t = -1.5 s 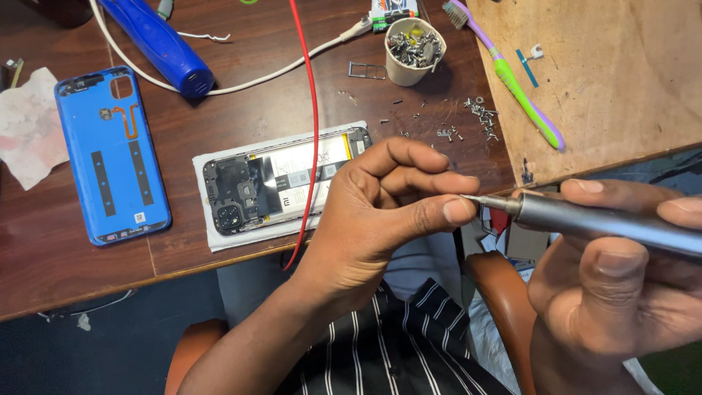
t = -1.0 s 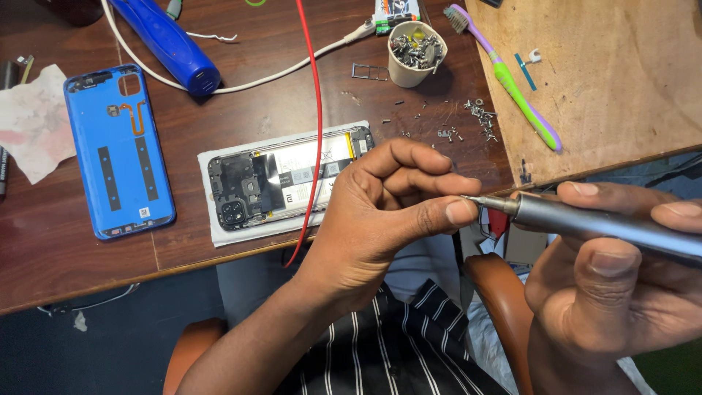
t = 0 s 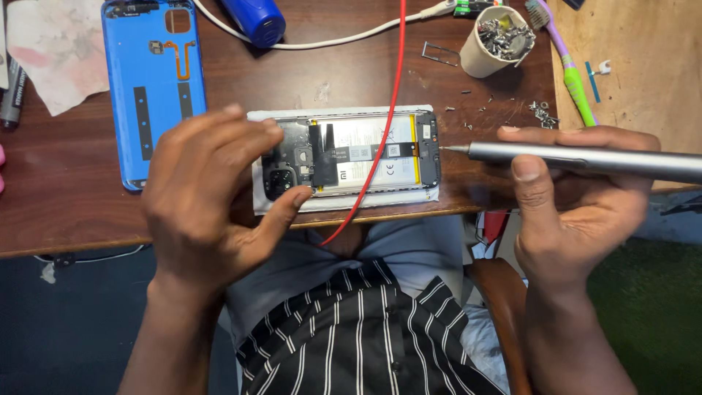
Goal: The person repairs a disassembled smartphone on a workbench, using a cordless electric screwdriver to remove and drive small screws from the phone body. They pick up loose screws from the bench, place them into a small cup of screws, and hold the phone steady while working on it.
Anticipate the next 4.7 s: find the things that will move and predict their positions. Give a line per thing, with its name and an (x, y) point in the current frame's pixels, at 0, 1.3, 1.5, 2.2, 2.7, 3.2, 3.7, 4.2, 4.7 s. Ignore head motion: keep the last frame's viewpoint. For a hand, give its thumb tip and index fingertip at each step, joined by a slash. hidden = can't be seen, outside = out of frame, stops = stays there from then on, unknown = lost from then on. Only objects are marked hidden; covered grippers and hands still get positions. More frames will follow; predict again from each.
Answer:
silver electric screwdriver: (587, 159) (556, 140) (562, 138) (550, 141) (532, 90) (523, 82) (527, 86) (672, 103) outside
right hand: (528, 156)/(580, 153) (495, 137)/(543, 131) (499, 136)/(550, 129) (480, 139)/(522, 126) (446, 128)/(470, 91) (437, 125)/(452, 86) (440, 126)/(458, 88) (672, 110)/outside (665, 142)/outside

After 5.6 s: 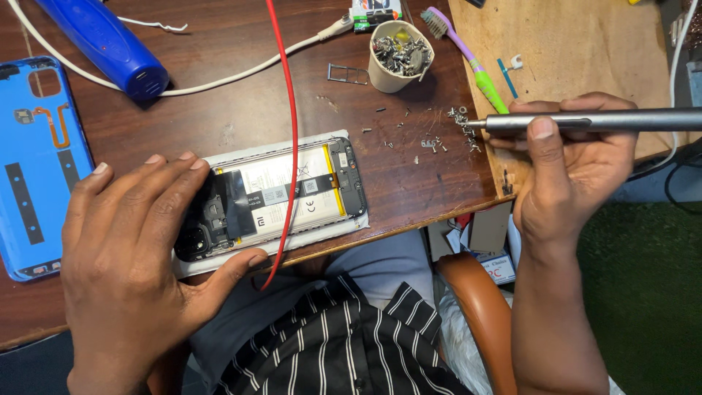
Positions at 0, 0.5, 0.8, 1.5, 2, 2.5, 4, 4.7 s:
silver electric screwdriver: (592, 122) (603, 129) (608, 130) (616, 142) (614, 143) (614, 146) (581, 212) (578, 228)
left hand: (255, 244)/(200, 166) (257, 247)/(200, 168) (257, 247)/(200, 168) (259, 249)/(202, 170) (259, 249)/(201, 170) (259, 253)/(200, 170) (429, 270)/(429, 254) (425, 269)/(421, 252)
right hand: (542, 116)/(574, 108) (556, 121)/(590, 114) (560, 121)/(595, 114) (563, 133)/(590, 132) (555, 135)/(580, 136) (556, 138)/(582, 137) (557, 217)/(556, 209) (554, 229)/(568, 224)

